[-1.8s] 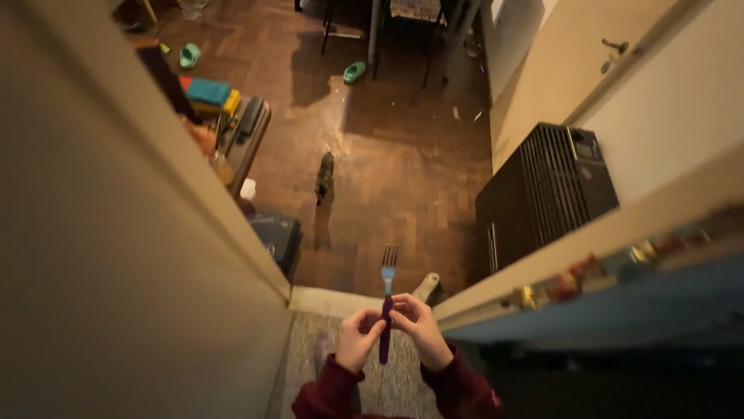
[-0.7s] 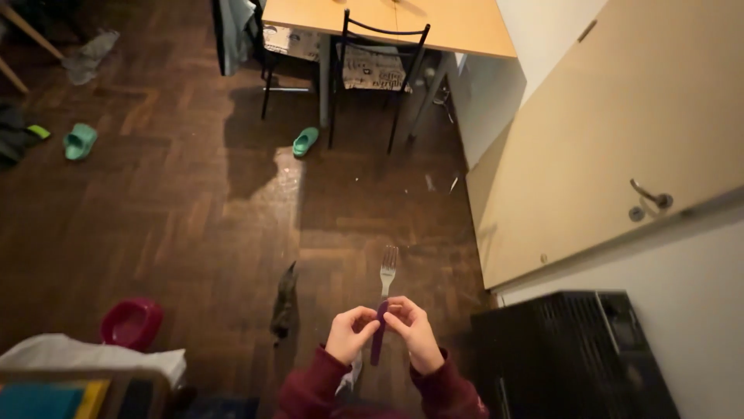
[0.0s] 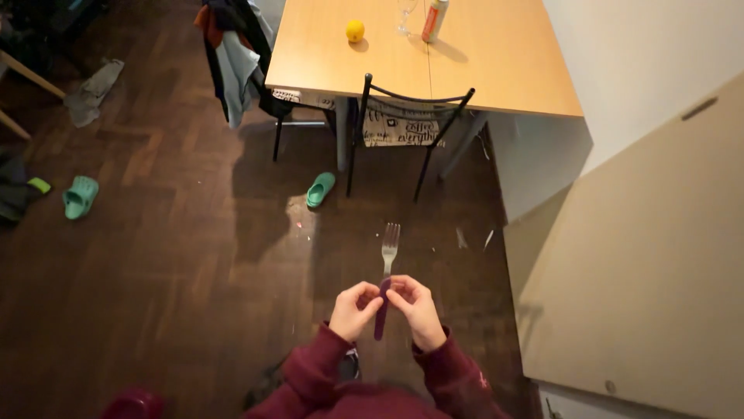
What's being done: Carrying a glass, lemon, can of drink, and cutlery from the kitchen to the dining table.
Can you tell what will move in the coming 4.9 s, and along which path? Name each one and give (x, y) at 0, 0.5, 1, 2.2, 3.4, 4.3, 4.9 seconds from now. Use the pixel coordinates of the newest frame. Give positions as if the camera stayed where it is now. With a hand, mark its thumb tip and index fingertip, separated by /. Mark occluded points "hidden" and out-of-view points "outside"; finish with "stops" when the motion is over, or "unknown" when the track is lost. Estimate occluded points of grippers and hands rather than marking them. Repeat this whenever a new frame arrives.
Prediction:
fork with purple handle: (386, 280) (397, 132) (404, 22) (375, 53) (398, 23) hidden hidden
left hand: (381, 300)/(379, 295) (392, 175)/(391, 171) (399, 71)/(397, 65) (376, 91)/(372, 85) (477, 139)/(476, 136) (534, 399)/(538, 402) outside
right hand: (390, 292)/(388, 282) (401, 169)/(403, 165) (407, 70)/(405, 64) (379, 88)/(377, 95) (488, 153)/(490, 153) outside outside

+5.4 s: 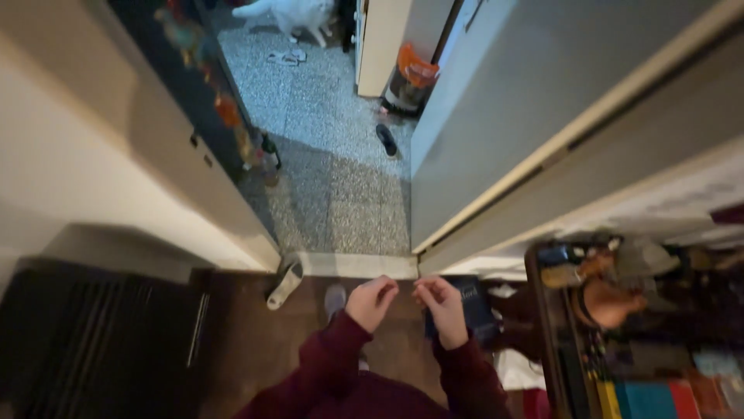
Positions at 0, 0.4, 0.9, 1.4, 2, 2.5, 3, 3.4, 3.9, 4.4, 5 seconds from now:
left hand: (395, 291)/(393, 287) (376, 157)/(374, 156) (363, 59)/(363, 64) outside outside outside outside outside outside outside outside
right hand: (421, 288)/(416, 286) (392, 170)/(389, 170) (379, 73)/(376, 78) (355, 1)/(354, 4) outside outside outside outside outside outside outside

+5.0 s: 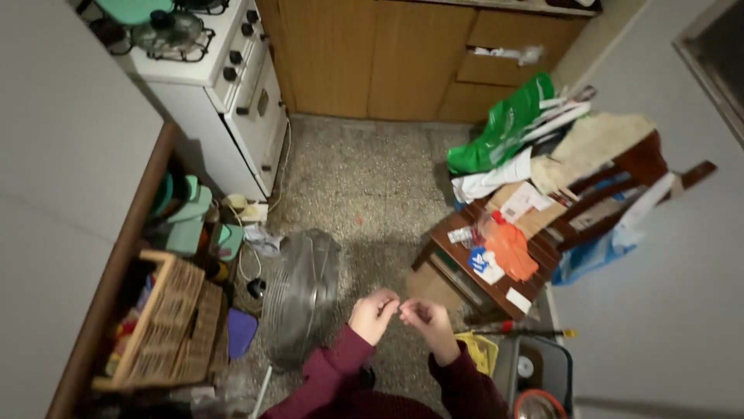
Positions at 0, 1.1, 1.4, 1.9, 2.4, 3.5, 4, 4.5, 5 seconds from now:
left hand: (395, 301)/(395, 299) (388, 84)/(387, 84) (365, 38)/(365, 37) outside outside outside outside outside outside
right hand: (407, 311)/(404, 309) (403, 86)/(401, 87) (371, 32)/(368, 36) outside outside outside outside outside outside

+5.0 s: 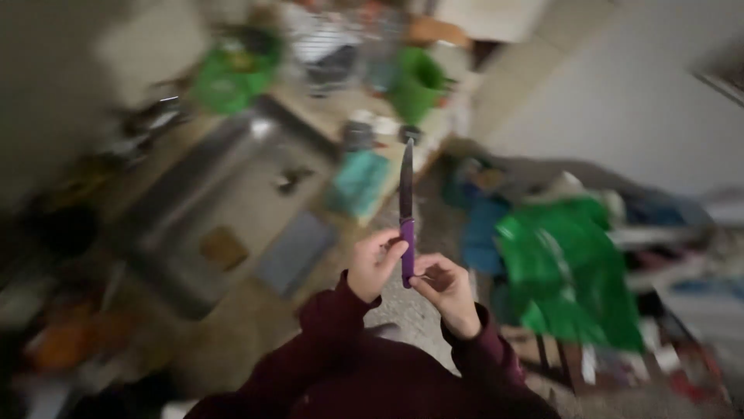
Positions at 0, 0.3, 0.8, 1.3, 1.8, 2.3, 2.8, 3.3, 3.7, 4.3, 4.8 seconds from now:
knife with purple handle: (407, 216) (534, 272) (657, 394) outside outside outside outside outside outside outside outside
left hand: (403, 245)/(405, 235) (522, 291)/(518, 283) (637, 389)/(637, 385) outside outside outside outside outside outside outside outside
right hand: (413, 280)/(416, 266) (503, 326)/(511, 315) (589, 391)/(604, 391) outside outside outside outside outside outside outside outside

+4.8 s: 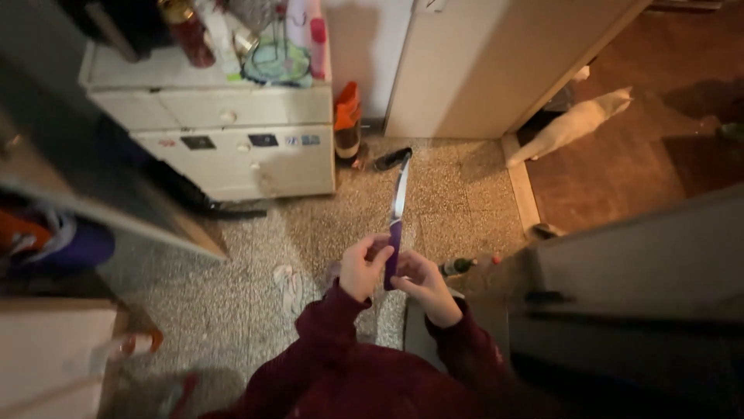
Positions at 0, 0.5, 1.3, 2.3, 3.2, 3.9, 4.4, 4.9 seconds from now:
knife with purple handle: (396, 223) (454, 129) (609, 81) outside outside outside outside outside
left hand: (390, 249)/(390, 239) (435, 152)/(440, 148) (589, 93)/(591, 95) (736, 64)/(736, 66) outside outside outside outside
right hand: (393, 278)/(390, 261) (425, 172)/(429, 163) (576, 104)/(580, 102) (722, 65)/(725, 66) outside outside outside outside

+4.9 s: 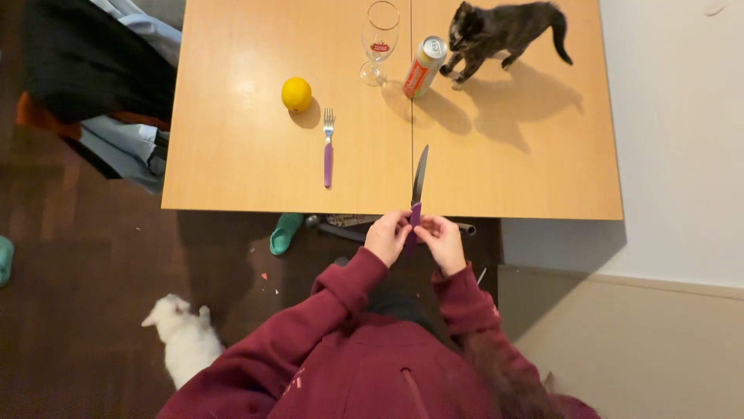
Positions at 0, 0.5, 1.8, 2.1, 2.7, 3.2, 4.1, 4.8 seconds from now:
knife with purple handle: (416, 204) (407, 168) (405, 161) (407, 162) (411, 148) (411, 148) hidden hidden
left hand: (409, 227)/(409, 215) (405, 195)/(402, 176) (408, 187)/(404, 172) (408, 184)/(405, 174) (372, 182)/(366, 171) (209, 336)/(190, 331) outside outside
right hand: (417, 227)/(416, 220) (408, 190)/(408, 186) (408, 181)/(410, 179) (410, 181)/(413, 179) (382, 160)/(382, 160) (220, 301)/(211, 290) outside outside

